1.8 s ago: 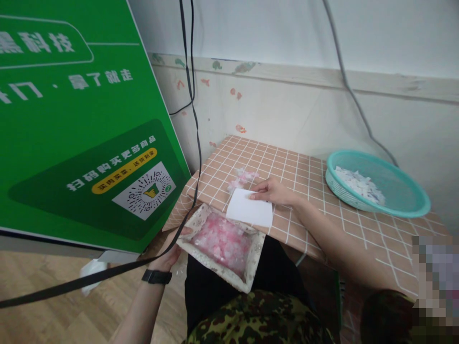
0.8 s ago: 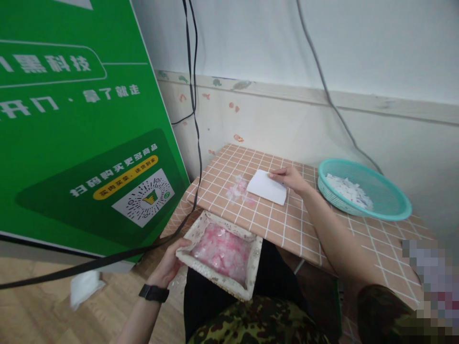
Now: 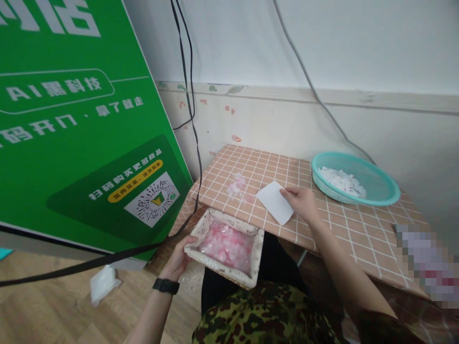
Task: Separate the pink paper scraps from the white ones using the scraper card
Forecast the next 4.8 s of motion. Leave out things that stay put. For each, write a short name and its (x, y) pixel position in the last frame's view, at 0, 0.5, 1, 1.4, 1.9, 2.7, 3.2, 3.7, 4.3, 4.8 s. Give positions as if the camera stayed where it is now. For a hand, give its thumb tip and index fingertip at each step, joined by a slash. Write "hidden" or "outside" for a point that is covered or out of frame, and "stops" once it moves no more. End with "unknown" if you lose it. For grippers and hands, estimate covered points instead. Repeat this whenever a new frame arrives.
white scraper card: (275, 203) (261, 202) (267, 182) (260, 188) (258, 193) (247, 193) (234, 191) (247, 186) (234, 196) (240, 188)
rectangular fabric-lined basket of pink scraps: (226, 247) (225, 244) (225, 241) (222, 244) (218, 240) (218, 234) stops
small pile of pink paper scraps: (238, 187) (238, 187) (238, 187) (238, 187) (236, 184) (232, 178) (236, 174) (230, 180) (236, 175) (234, 174)
right hand: (281, 189)/(280, 190) (265, 192)/(263, 194) (271, 172)/(270, 173) (264, 176)/(262, 181) (259, 181)/(257, 185) (249, 181)/(247, 186) (236, 183)/(234, 186) (248, 175)/(246, 179) (236, 184)/(233, 187) (242, 179)/(239, 181)

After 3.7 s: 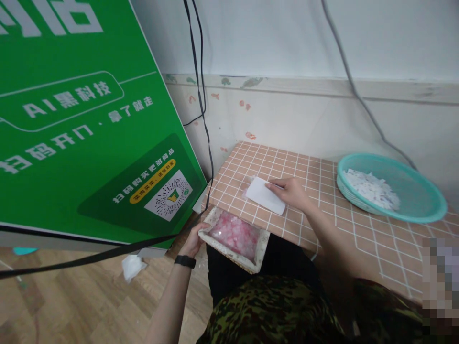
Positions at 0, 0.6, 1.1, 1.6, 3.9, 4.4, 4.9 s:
white scraper card: (266, 196) (253, 206) (259, 197) (268, 195) (277, 177) (271, 183) (283, 184)
rectangular fabric-lined basket of pink scraps: (235, 238) (235, 238) (235, 238) (235, 238) (248, 249) stops
small pile of pink paper scraps: (248, 189) (255, 184) (252, 182) (249, 184) (269, 184) stops
left hand: (208, 225)/(212, 223) (208, 225)/(213, 222) (209, 225)/(214, 223) (209, 227)/(214, 223) (223, 241)/(227, 240) unknown
right hand: (268, 186)/(264, 187) (255, 195)/(251, 196) (260, 189)/(256, 188) (274, 186)/(269, 186) (289, 184)/(281, 179) (284, 188)/(275, 185) (297, 189)/(289, 183)

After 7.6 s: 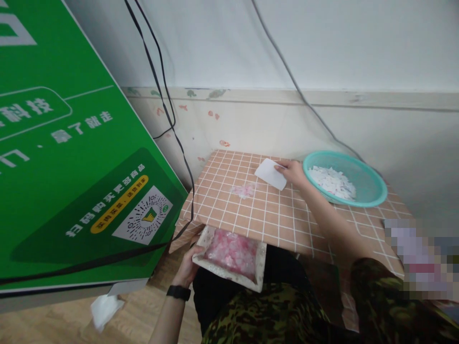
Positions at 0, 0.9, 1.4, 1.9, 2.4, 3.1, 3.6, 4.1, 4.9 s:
white scraper card: (271, 174) (272, 199) (257, 206) (244, 219) (265, 179) (267, 198) (267, 199) (267, 209) (274, 206)
right hand: (277, 166)/(275, 163) (276, 190)/(272, 187) (262, 194)/(256, 192) (247, 210)/(240, 206) (270, 170)/(267, 167) (271, 188)/(265, 186) (270, 191)/(264, 188) (270, 199)/(264, 195) (276, 197)/(272, 193)

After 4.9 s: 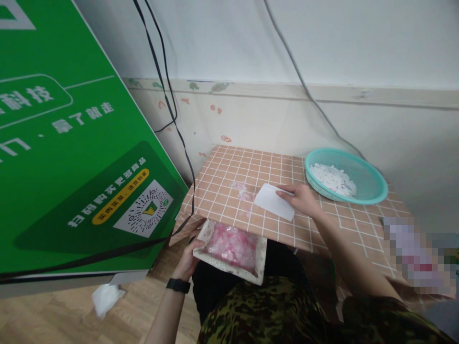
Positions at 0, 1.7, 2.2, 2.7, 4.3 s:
white scraper card: (275, 202) (262, 204) (258, 212) (259, 202) (252, 193)
small pile of pink paper scraps: (244, 194) (241, 192) (239, 188) (239, 188) (234, 186)
right hand: (277, 192)/(272, 188) (268, 193)/(262, 191) (264, 203)/(258, 199) (263, 192)/(259, 189) (258, 185)/(253, 181)

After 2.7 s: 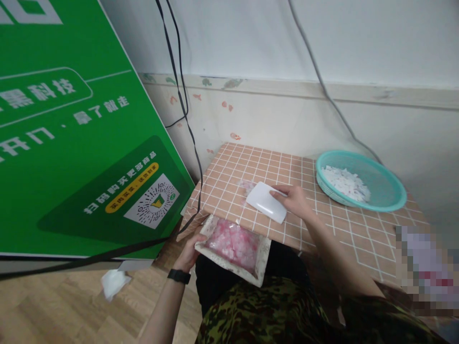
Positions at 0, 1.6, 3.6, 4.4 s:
white scraper card: (267, 202) (260, 192) (258, 192) (273, 189)
right hand: (272, 192)/(267, 189) (267, 184)/(262, 181) (264, 182)/(258, 180) (275, 182)/(270, 178)

